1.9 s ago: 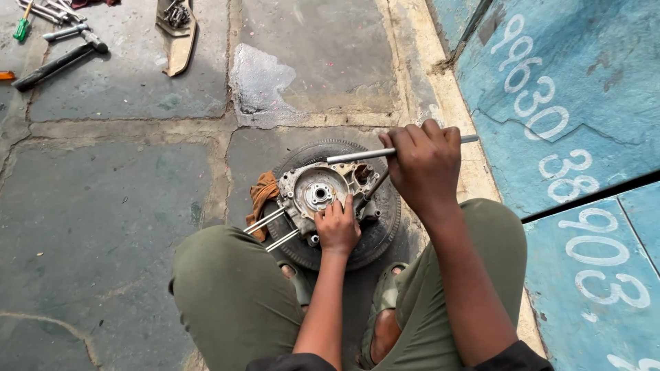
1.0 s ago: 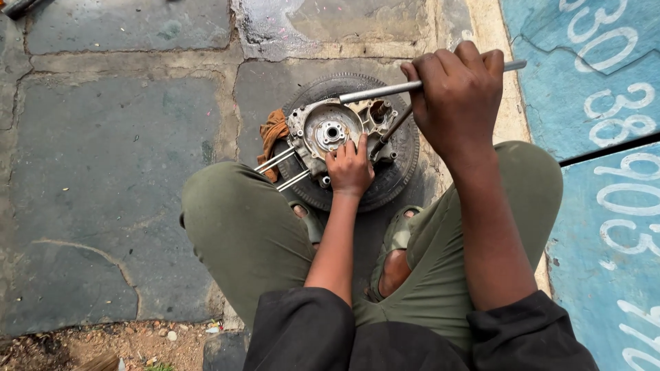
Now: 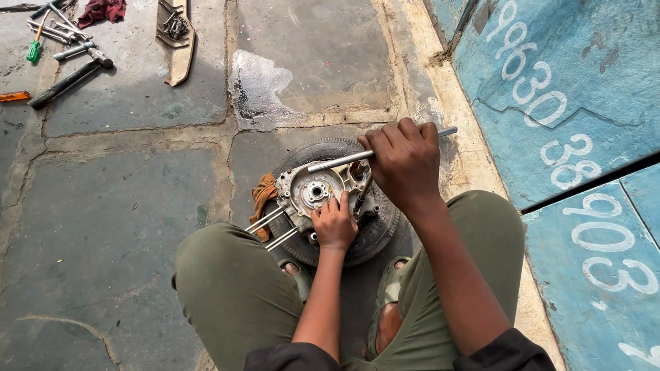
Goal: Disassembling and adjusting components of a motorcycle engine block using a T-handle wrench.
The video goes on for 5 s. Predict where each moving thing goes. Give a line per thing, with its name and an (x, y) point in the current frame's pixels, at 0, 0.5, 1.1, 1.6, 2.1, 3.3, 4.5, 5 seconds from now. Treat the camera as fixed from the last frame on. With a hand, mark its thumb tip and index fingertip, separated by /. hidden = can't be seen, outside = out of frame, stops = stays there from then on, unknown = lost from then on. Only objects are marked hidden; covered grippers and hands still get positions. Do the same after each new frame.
metal T-handle wrench: (373, 158) (376, 147) (377, 150) (402, 141) (389, 138) (382, 167) (373, 138) (372, 151)
left hand: (346, 211)/(345, 190) (348, 212)/(345, 190) (356, 220)/(352, 197) (360, 212)/(353, 206) stops
right hand: (361, 138)/(373, 141) (365, 128)/(376, 131) (364, 133)/(378, 135) (426, 141)/(409, 132) (407, 149)/(391, 127) (391, 173)/(372, 166) (362, 145)/(364, 141) (370, 174)/(356, 167)

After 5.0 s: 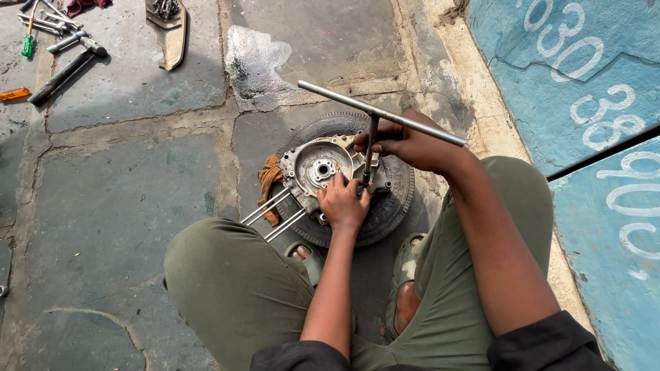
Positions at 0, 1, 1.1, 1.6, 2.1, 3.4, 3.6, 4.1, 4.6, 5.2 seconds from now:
metal T-handle wrench: (374, 122) (362, 121) (365, 121) (357, 130) (367, 119) (390, 106) (388, 106) (388, 103) (400, 105) (391, 128)
left hand: (366, 191)/(356, 184) (367, 189)/(355, 186) (365, 190)/(355, 185) (372, 187)/(352, 180) (372, 168)/(360, 162) (375, 159)/(382, 152) (384, 158)/(383, 149) (388, 146)/(372, 147) (381, 152)/(385, 142) (390, 150)/(386, 156)
right hand: (373, 148)/(357, 141) (361, 159)/(368, 138) (361, 152)/(353, 133) (360, 155)/(357, 150) (358, 151)/(366, 135) (385, 120)/(373, 114) (382, 120)/(376, 114) (380, 121)/(375, 108) (386, 125)/(382, 117) (373, 160)/(364, 146)

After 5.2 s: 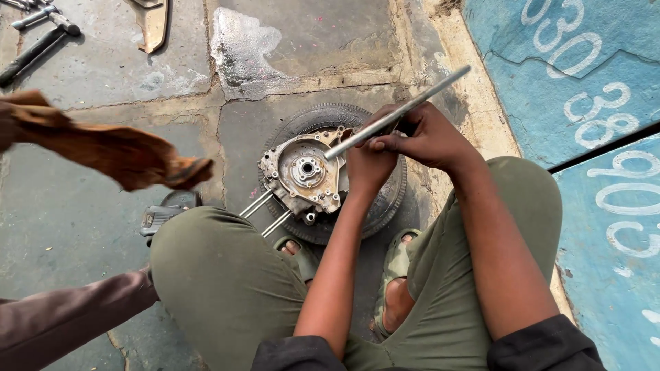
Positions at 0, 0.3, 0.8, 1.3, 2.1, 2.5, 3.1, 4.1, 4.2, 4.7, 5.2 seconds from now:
metal T-handle wrench: (395, 115) (400, 125) (405, 122) (396, 97) (418, 118) (408, 108) (415, 123) (433, 137) (429, 115) (423, 195) (446, 171)
left hand: (392, 139)/(387, 145) (402, 161)/(399, 152) (402, 150)/(388, 159) (407, 129)/(402, 135) (414, 135)/(406, 129) (401, 133)/(414, 122) (408, 151)/(405, 132) (412, 174)/(410, 167) (408, 179)/(406, 172) (389, 206)/(413, 217) (421, 190)/(427, 198)
right hand: (376, 150)/(367, 134) (366, 134)/(362, 143) (388, 85)/(407, 85) (384, 116)/(368, 68) (448, 120)/(395, 99) (457, 92)/(403, 77) (434, 97)/(408, 88) (431, 121)/(450, 128) (438, 68)/(448, 42) (416, 182)/(409, 207) (475, 136)/(455, 125)

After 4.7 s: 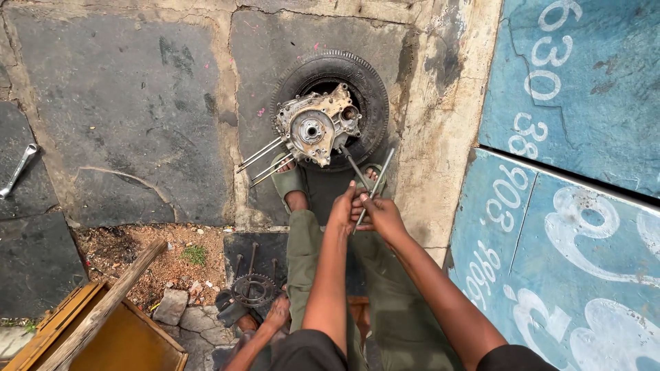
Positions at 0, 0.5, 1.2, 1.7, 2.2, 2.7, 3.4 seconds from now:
metal T-handle wrench: (370, 191) (387, 185) (385, 178) (371, 182) (404, 143) (392, 149) (411, 154)
left hand: (349, 184)/(362, 192) (373, 174)/(376, 178) (320, 193)/(322, 192) (331, 272)/(333, 267) (149, 314)/(153, 304) (154, 314)/(152, 307) (226, 272)/(223, 256)
right hand: (365, 196)/(356, 207) (401, 196)/(394, 181) (395, 184)/(397, 181) (376, 196)/(380, 179) (415, 156)/(412, 148) (399, 157)/(404, 148) (420, 144)/(405, 158)

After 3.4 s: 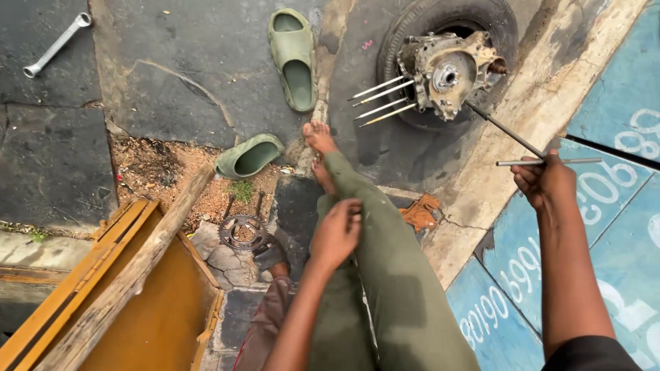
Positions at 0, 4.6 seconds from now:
metal T-handle wrench: (538, 155) (566, 36)
left hand: (352, 218)/(353, 200) (411, 217)/(400, 215)
right hand: (556, 147)/(528, 157) (634, 65)/outside

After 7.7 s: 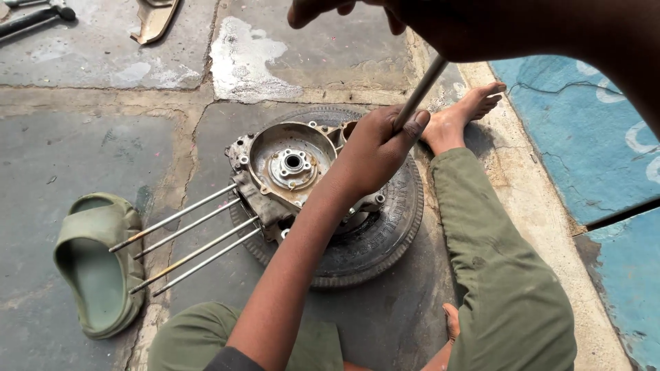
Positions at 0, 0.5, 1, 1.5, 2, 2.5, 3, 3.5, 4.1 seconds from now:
metal T-handle wrench: (433, 72) (436, 77) (424, 68) (453, 47) (393, 39) (377, 48) (395, 45) (408, 48) (384, 36)
left hand: (425, 117)/(411, 142) (424, 128)/(413, 150) (403, 127)/(385, 140) (410, 137)/(387, 162) (387, 126)/(371, 147) (383, 117)/(369, 145) (385, 120)/(369, 144) (391, 126)/(376, 148) (387, 122)/(372, 146)

